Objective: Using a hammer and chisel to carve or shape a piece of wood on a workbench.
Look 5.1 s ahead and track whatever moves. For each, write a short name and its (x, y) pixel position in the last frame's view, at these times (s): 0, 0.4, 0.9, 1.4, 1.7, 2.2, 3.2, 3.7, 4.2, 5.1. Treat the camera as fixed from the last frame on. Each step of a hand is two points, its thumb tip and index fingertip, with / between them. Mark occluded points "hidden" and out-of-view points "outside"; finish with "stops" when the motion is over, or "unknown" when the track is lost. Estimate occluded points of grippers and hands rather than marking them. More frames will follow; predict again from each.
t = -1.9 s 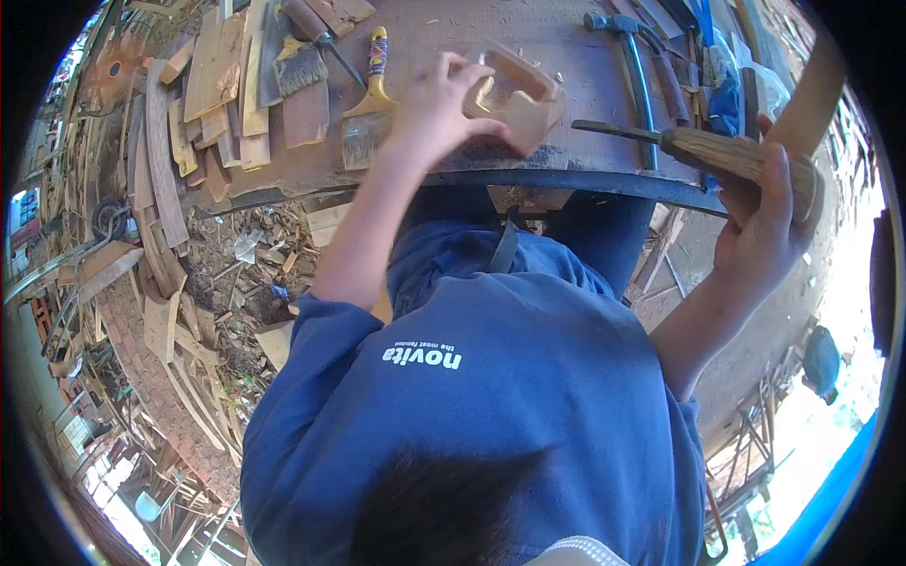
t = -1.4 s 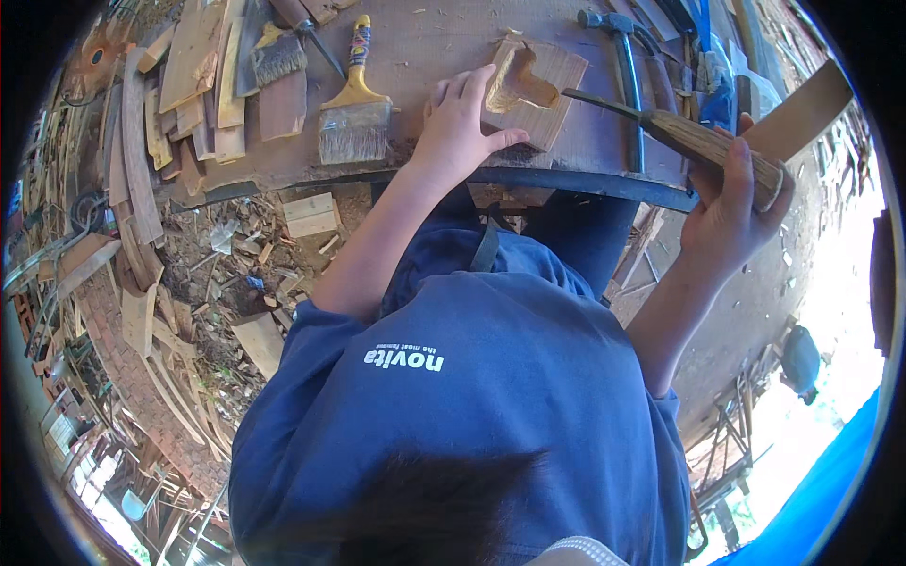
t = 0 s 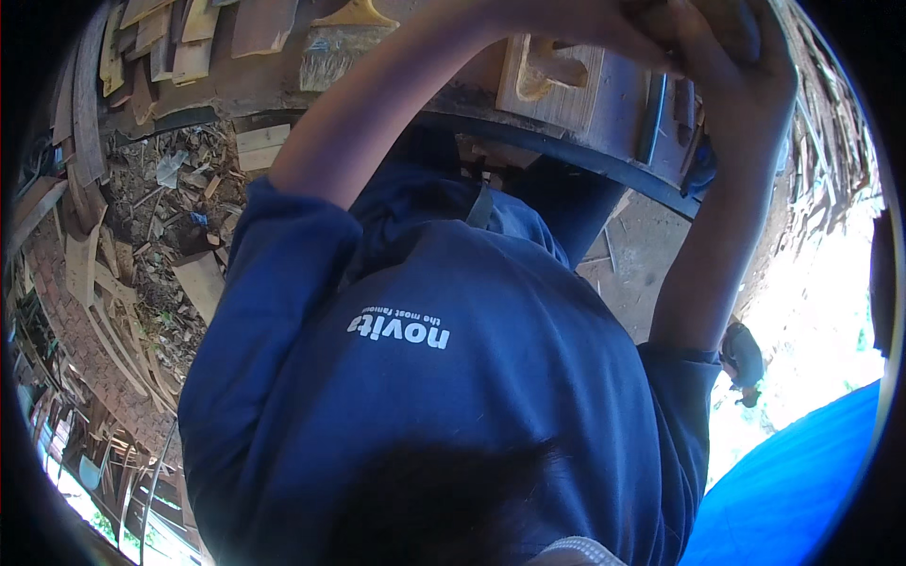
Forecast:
wooden-handled chisel: (665, 20) hidden hidden hidden hidden hidden hidden hidden hidden (672, 95)
flat wooden striking stick: (729, 35) (756, 112) (769, 192) (767, 190) (785, 199) (864, 230) (858, 262) (776, 158) (835, 165) (859, 335)
left hand: (680, 47)/(678, 28) (669, 51)/(669, 45) (665, 46)/(639, 34) (668, 45)/(638, 32) (670, 49)/(641, 37) (650, 46)/(630, 38) (671, 54)/(652, 42) (664, 52)/(639, 44) (640, 14)/(616, 14) (695, 118)/(698, 103)

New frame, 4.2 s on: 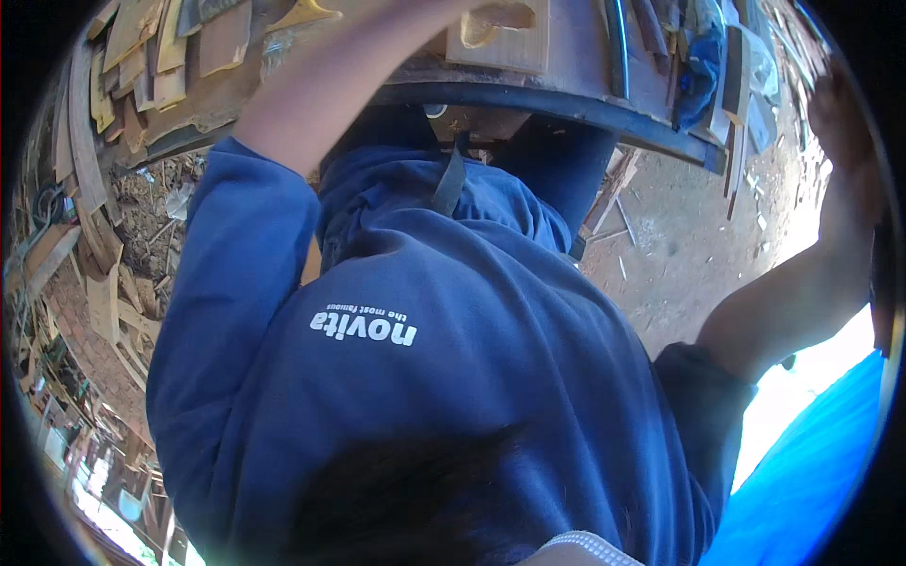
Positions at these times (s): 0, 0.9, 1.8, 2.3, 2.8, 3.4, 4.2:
left hand: outside (689, 70)/(692, 58) (698, 76)/(695, 69) (694, 58)/(689, 56) (686, 61)/(682, 54) (685, 65)/(686, 61) (699, 77)/(696, 72)
right hand: (833, 158)/(831, 141) (865, 314)/(862, 283) (848, 257)/(839, 219) unknown

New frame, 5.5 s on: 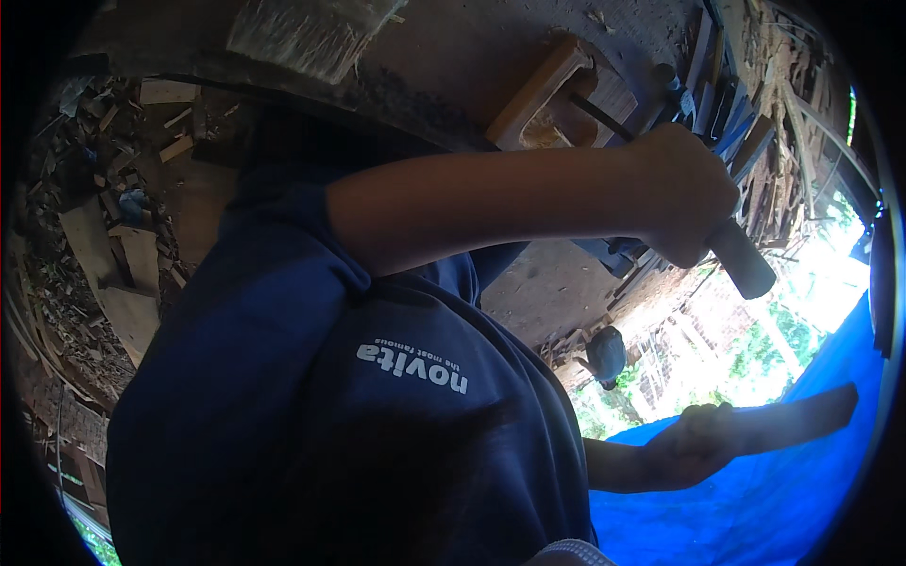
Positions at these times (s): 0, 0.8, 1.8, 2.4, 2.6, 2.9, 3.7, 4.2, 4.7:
wooden-handled chisel: (679, 191) (691, 202) (679, 182) (691, 202) (696, 201) (690, 193) (696, 197) (696, 199) (694, 186)
flat wooden striking stick: (772, 426) (770, 405) (760, 374) (764, 406) (765, 409) (778, 443) (758, 375) (763, 378) (774, 386)
left hand: (681, 234)/(682, 218) (704, 251)/(693, 227) (701, 238)/(696, 215) (705, 249)/(700, 230) (710, 246)/(704, 228) (708, 236)/(696, 220) (727, 237)/(700, 216) (725, 239)/(700, 222) (724, 226)/(700, 206)
right hand: (729, 463)/(734, 429) (715, 411)/(725, 406) (716, 390)/(723, 375) (727, 415)/(737, 392) (729, 420)/(738, 388) (734, 454)/(740, 429) (724, 396)/(724, 352) (734, 394)/(718, 371) (730, 412)/(726, 388)

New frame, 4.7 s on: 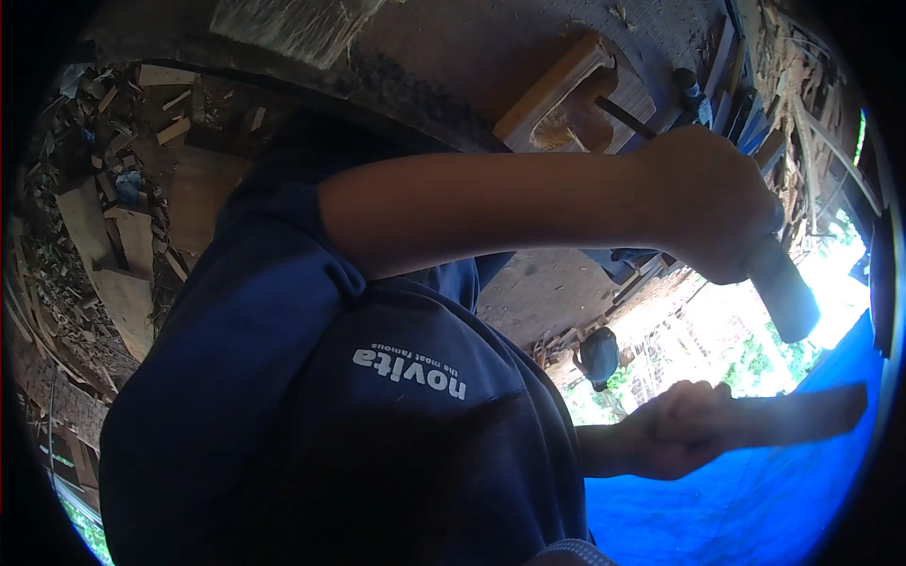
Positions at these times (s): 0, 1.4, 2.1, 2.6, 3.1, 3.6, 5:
wooden-handled chisel: (715, 205) (712, 225) (690, 207) (707, 225) (720, 227) (716, 222) (714, 212)
flat wooden striking stick: (772, 420) (743, 488) (767, 466) (748, 463) (756, 453) (752, 445) (755, 463)
left hand: (742, 252)/(718, 227) (736, 265)/(727, 238) (716, 257)/(710, 223) (717, 275)/(715, 250) (745, 286)/(741, 255) (743, 281)/(747, 245) (743, 259)/(751, 229)
right hand: (725, 442)/(724, 418) (706, 484)/(730, 449) (702, 472)/(716, 446) (709, 471)/(717, 431) (714, 458)/(707, 430) (701, 457)/(714, 420) (710, 476)/(724, 437)

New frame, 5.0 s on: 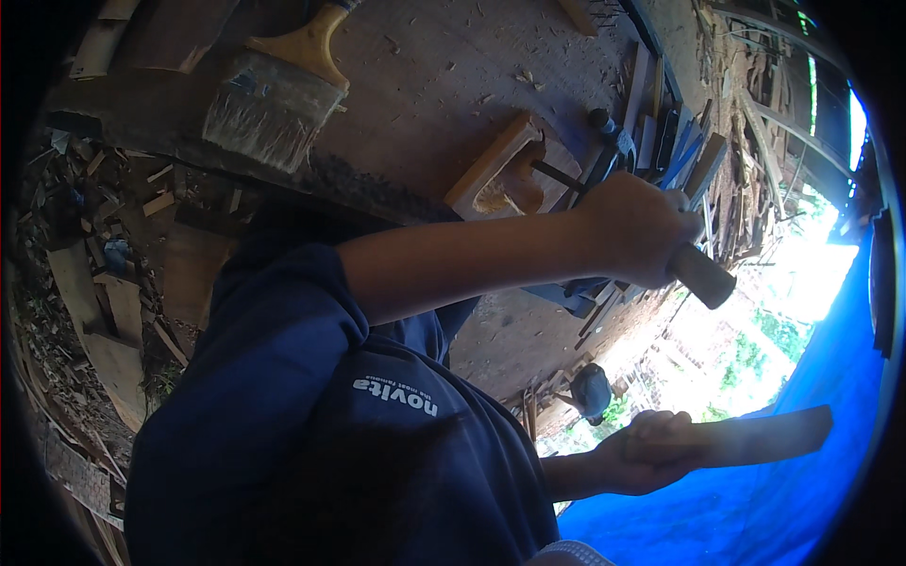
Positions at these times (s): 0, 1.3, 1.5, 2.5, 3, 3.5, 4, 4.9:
flat wooden striking stick: (739, 440) (721, 333) (736, 403) (726, 388) (745, 387) (776, 400) (756, 390) (733, 313)
right hand: (694, 464)/(699, 425) (684, 420)/(690, 399) (675, 412)/(677, 396) (678, 415)/(686, 396) (699, 411)/(693, 400) (709, 387)/(705, 371) (715, 426)/(707, 388) (697, 415)/(696, 383)

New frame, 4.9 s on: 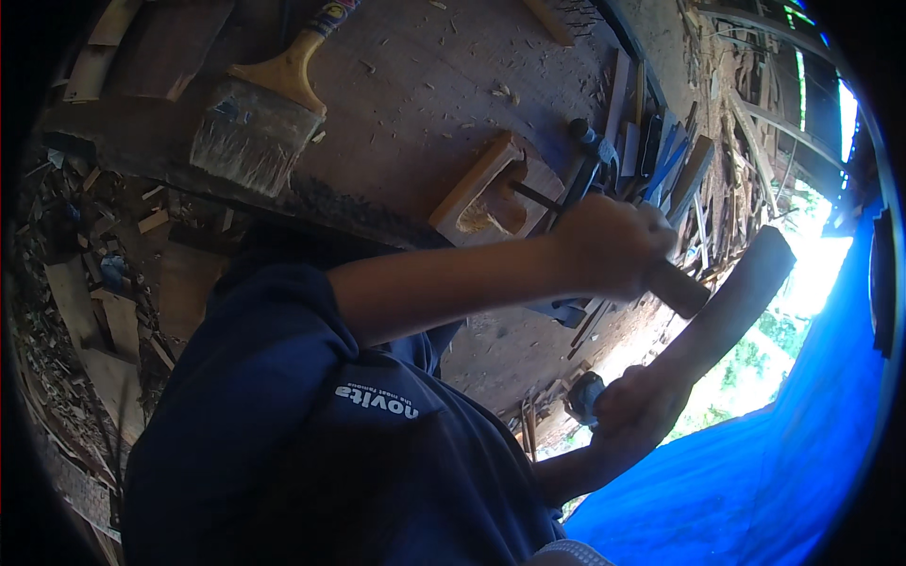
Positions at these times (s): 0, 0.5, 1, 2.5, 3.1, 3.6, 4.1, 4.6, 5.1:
wooden-handled chisel: (616, 245) (615, 281) (443, 204) (361, 156) (399, 259) (419, 108) (525, 264) (519, 247) (520, 241)
flat wooden striking stick: (719, 323) (724, 403) (638, 374) (481, 252) (485, 256) (489, 262) (529, 317) (614, 397) (595, 381)
carved wooden block: (498, 192) (498, 192) (498, 192) (499, 163) (487, 232) (476, 160) stops
left hand: (648, 272)/(651, 248) (649, 309)/(650, 286) (458, 229)/(468, 190) (396, 154)/(442, 146) (417, 267)/(432, 275) (447, 148)/(463, 112) (531, 297)/(548, 283) (529, 278)/(548, 263) (529, 274)/(543, 258)
right hand: (684, 425)/(684, 394) (675, 428)/(677, 393) (607, 406)/(608, 379) (452, 289)/(448, 273) (455, 288)/(443, 276) (462, 293)/(450, 281) (500, 335)/(493, 322) (591, 410)/(583, 387) (574, 396)/(568, 377)

